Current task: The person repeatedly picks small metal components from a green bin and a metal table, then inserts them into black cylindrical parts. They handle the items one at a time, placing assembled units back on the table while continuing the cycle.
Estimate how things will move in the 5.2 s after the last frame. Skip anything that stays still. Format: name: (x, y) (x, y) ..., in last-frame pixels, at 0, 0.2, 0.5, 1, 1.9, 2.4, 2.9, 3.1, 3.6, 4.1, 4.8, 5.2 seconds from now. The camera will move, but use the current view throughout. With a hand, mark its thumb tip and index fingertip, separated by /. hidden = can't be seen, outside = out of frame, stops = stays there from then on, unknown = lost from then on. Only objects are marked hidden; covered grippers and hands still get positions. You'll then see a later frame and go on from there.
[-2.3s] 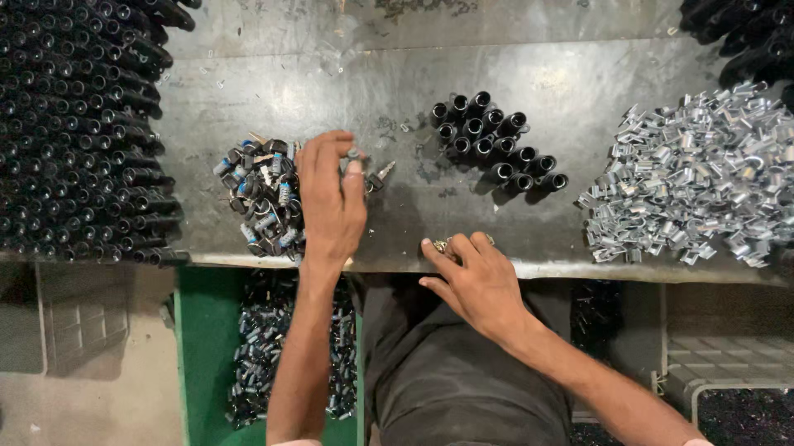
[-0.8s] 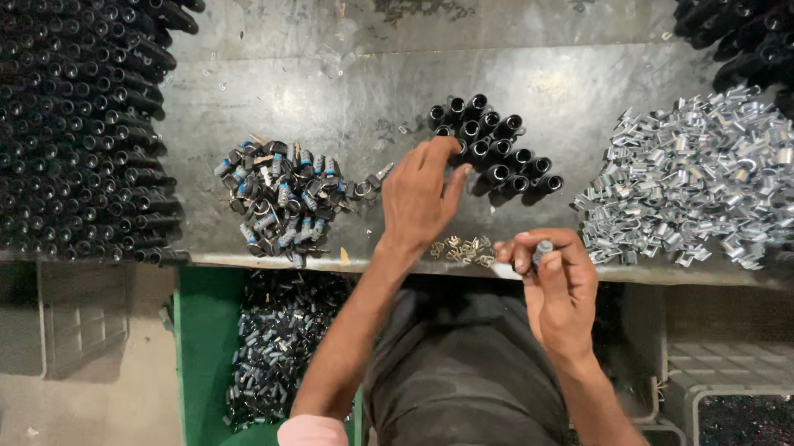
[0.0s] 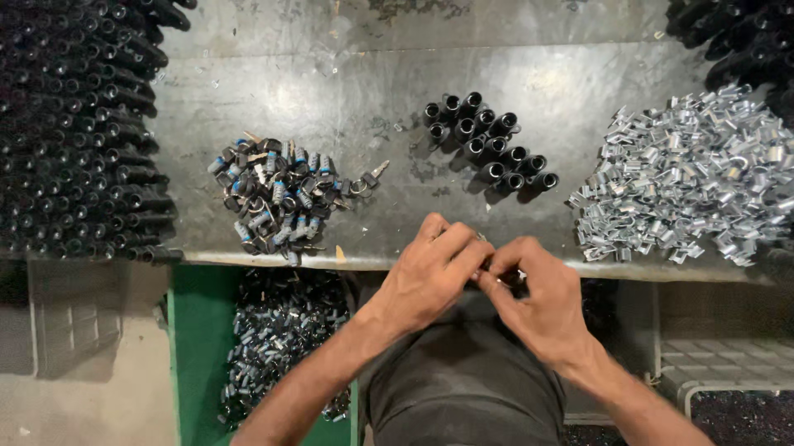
grey lock core with keys: (496, 275) (493, 279) (602, 340) hidden hidden hidden hidden hidden hidden hidden hidden hidden
grey lock core with keys: hidden hidden hidden (344, 181) (423, 254) (492, 257) (491, 225) (484, 238) (489, 259) (495, 275) (502, 294) hidden
black cylindrical housing: (438, 134) (438, 134) (438, 134) (438, 134) (438, 134) (438, 134) (450, 209) (457, 234) (467, 258) (458, 266) (511, 304) hidden
left hand: (461, 275)/(482, 251) (467, 281)/(483, 252) (491, 295)/(486, 291) (355, 177)/(342, 171) (411, 263)/(423, 253) (461, 233)/(455, 217) (455, 217)/(454, 193) (463, 243)/(470, 222) (462, 252)/(474, 225) (450, 271)/(470, 253) (488, 315)/(494, 270) (335, 184)/(330, 166)
right hand: (482, 275)/(503, 267) (483, 283)/(502, 269) (608, 353)/(600, 306) (427, 281)/(428, 246) (442, 257)/(447, 247) (500, 254)/(483, 244) (499, 238)/(481, 210) (488, 243)/(487, 222) (472, 265)/(491, 247) (469, 284)/(478, 278) (514, 281)/(508, 285) (493, 328)/(479, 308)

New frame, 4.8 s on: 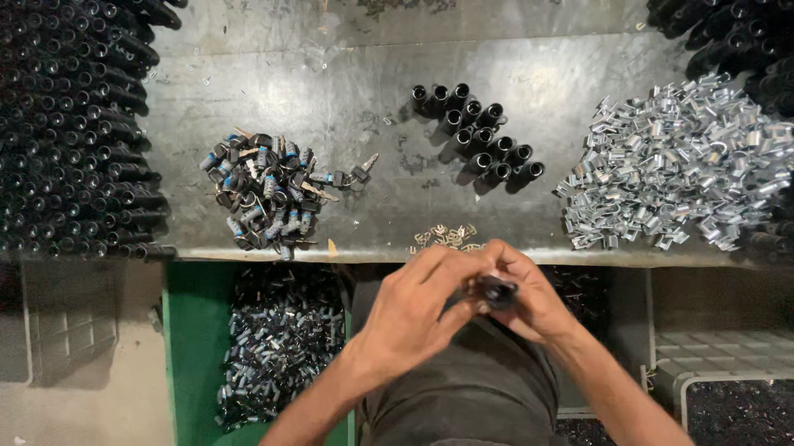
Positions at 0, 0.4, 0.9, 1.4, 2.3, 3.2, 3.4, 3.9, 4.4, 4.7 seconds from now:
grey lock core with keys: (331, 178) (331, 178) (407, 243) (459, 258) (493, 254) hidden hidden hidden hidden hidden
grey lock core with keys: hidden hidden hidden hidden hidden hidden hidden (393, 233) (447, 253) (553, 231)
black cylindrical housing: (500, 172) (500, 172) (500, 172) (500, 172) (477, 251) hidden hidden hidden hidden hidden
left hand: (476, 304)/(480, 259) (325, 182)/(319, 164) (396, 248)/(406, 239) (452, 269)/(451, 259) (479, 260)/(504, 236) (324, 158)/(302, 155) (317, 155)/(308, 150) (384, 242)/(386, 228) (438, 263)/(442, 252) (490, 186)/(476, 166)
right hand: (502, 272)/(497, 276) (483, 319)/(469, 299) (451, 261)/(449, 249) (467, 267)/(467, 236) (503, 268)/(500, 249) (567, 336)/(559, 306) (436, 287)/(431, 260) (435, 255)/(435, 245) (459, 257)/(462, 237) (553, 239)/(537, 231)

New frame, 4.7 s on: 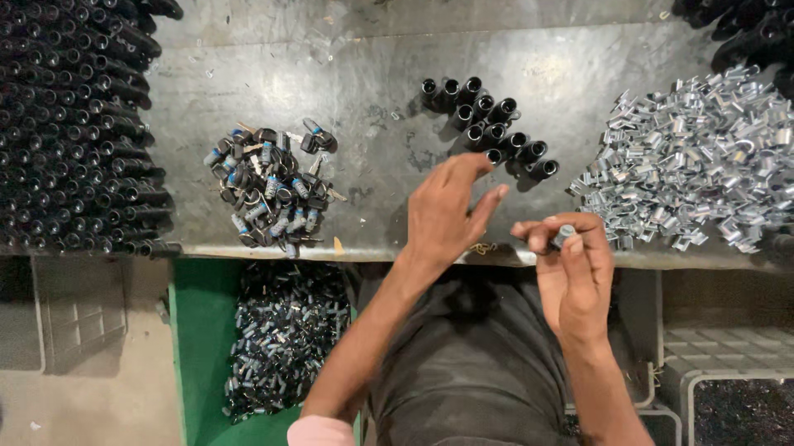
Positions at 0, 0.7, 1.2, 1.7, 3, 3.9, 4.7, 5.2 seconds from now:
grey lock core with keys: (563, 235) (483, 252) (466, 268) (522, 290) hidden hidden hidden hidden
grey lock core with keys: (316, 133) (316, 133) (316, 133) (316, 133) (448, 242) (518, 230) (487, 263) hidden
black cylindrical housing: (493, 159) (445, 237) (442, 266) (506, 288) hidden hidden hidden hidden
black cylindrical housing: (473, 135) (473, 135) (473, 135) (473, 135) (473, 135) (453, 215) (467, 259) hidden
left hand: (498, 189)/(484, 168) (453, 247)/(464, 226) (432, 261)/(456, 239) (490, 305)/(499, 254) (439, 254)/(450, 235) (471, 217)/(451, 207) (451, 264)/(469, 240) (431, 268)/(415, 250)
right hand: (563, 244)/(546, 235) (500, 263)/(492, 248) (461, 282)/(462, 266) (508, 299)/(525, 274) (462, 246)/(474, 241) (518, 232)/(496, 223) (472, 268)/(489, 258) (563, 331)/(554, 293)

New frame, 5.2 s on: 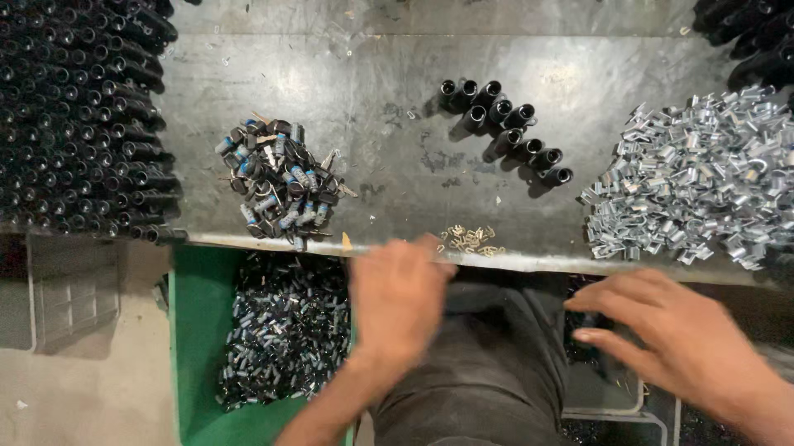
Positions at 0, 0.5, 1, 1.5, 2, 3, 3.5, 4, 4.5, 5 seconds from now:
grey lock core with keys: hidden hidden (398, 230) (473, 251) (521, 263) (503, 254) hidden hidden hidden hidden
grey lock core with keys: hidden hidden hidden hidden hidden hidden hidden hidden (339, 223) (497, 257)
black cylindrical housing: (475, 116) (475, 116) (475, 116) (475, 116) (475, 116) (466, 244) (479, 273) hidden hidden hidden
left hand: (451, 267)/(436, 248) (349, 225)/(333, 218) (391, 241)/(393, 222) (459, 246)/(467, 235) (504, 263)/(499, 260) (479, 251)/(485, 222) (465, 281)/(493, 260) (400, 241)/(379, 238) (349, 222)/(339, 213) (483, 260)/(493, 249)
right hand: (582, 343)/(575, 303) (453, 275)/(450, 263) (499, 253)/(498, 239) (502, 254)/(520, 250) (524, 267)/(517, 249) (521, 267)/(516, 254) (486, 281)/(494, 279) (550, 349)/(541, 311) (458, 280)/(454, 265) (511, 259)/(520, 251)

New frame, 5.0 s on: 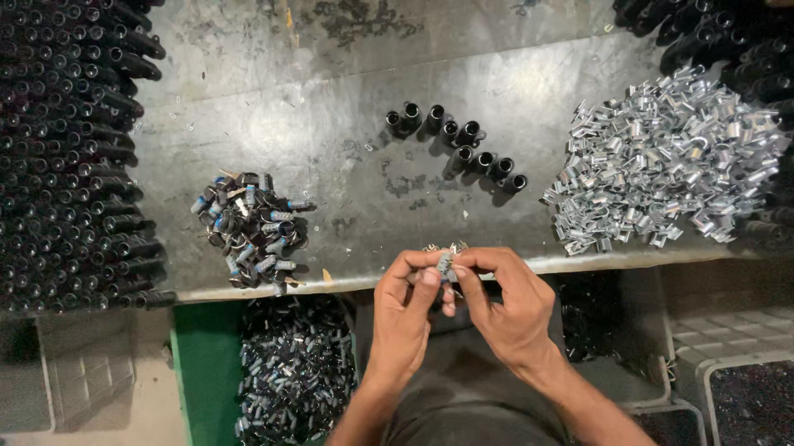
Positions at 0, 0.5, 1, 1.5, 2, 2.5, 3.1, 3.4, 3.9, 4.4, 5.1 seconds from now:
grey lock core with keys: (447, 265) (539, 243) (474, 243) (468, 281) (525, 299) (552, 334) hidden hidden hidden hidden hidden
grey lock core with keys: hidden hidden hidden hidden hidden hidden (285, 204) (404, 262) (448, 264) (569, 299) (635, 334)
black cylindrical housing: (463, 156) (463, 156) (448, 242) (446, 276) (503, 315) (562, 346) hidden hidden hidden hidden hidden
black cylindrical housing: (484, 161) (484, 161) (484, 161) (484, 161) (484, 161) (484, 161) (484, 161) (484, 161) (484, 161) (484, 161) (439, 222)
left hand: (434, 271)/(444, 257) (467, 190)/(455, 174) (454, 253)/(455, 225) (439, 281)/(447, 261) (496, 350)/(485, 291) (447, 324)/(437, 273) (295, 204)/(285, 196) (391, 264)/(401, 255) (435, 268)/(443, 256) (502, 232)/(495, 209) (473, 219)/(456, 207)
right hand: (459, 265)/(465, 256) (546, 250)/(523, 244) (484, 253)/(479, 234) (455, 282)/(465, 270) (508, 303)/(504, 295) (535, 310)/(537, 320) (429, 292)/(421, 269) (445, 267)/(445, 260) (461, 267)/(467, 257) (579, 298)/(560, 291) (657, 311)/(641, 304)

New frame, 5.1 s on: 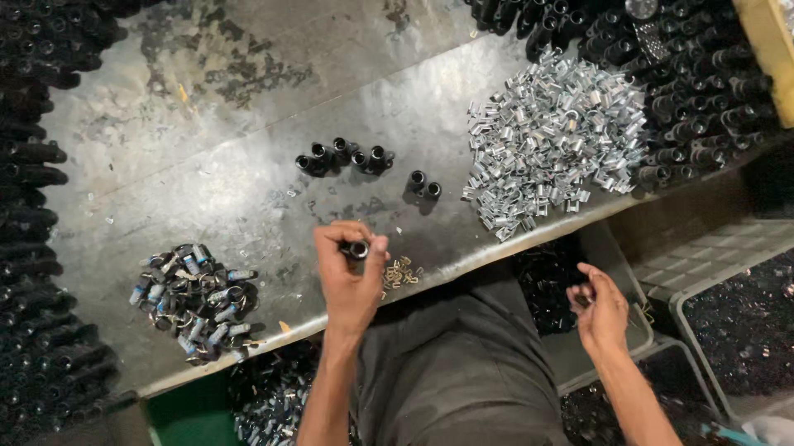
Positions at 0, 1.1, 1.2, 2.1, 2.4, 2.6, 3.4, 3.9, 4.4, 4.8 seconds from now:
grey lock core with keys: (583, 297) (447, 294) (459, 296) hidden hidden hidden hidden hidden hidden hidden
grey lock core with keys: hidden hidden hidden (206, 269) (332, 297) (392, 287) (495, 254) (428, 270) (429, 294) (450, 308)
black cylindrical housing: (356, 250) (421, 303) (436, 309) hidden hidden hidden hidden hidden hidden hidden
black cylindrical housing: (432, 191) (432, 191) (432, 191) (432, 191) (432, 191) (432, 191) (429, 200) (415, 273) (411, 291) (446, 314)
small brass clip: hidden hidden hidden hidden (386, 302) (402, 290) hidden hidden hidden hidden
left hand: (386, 239)/(366, 232) (415, 311)/(419, 263) (427, 327)/(423, 278) (206, 273)/(209, 261) (328, 300)/(340, 285) (375, 291)/(386, 285) (437, 206)/(430, 199) (411, 273)/(424, 251) (403, 301)/(416, 263) (381, 335)/(352, 289)
right hand: (595, 271)/(581, 268) (432, 304)/(435, 290) (443, 296)/(440, 289) (381, 321)/(366, 307) (399, 305)/(390, 295) (414, 291)/(411, 277) (494, 250)/(481, 245) (442, 288)/(437, 268) (426, 301)/(427, 285) (451, 301)/(442, 298)

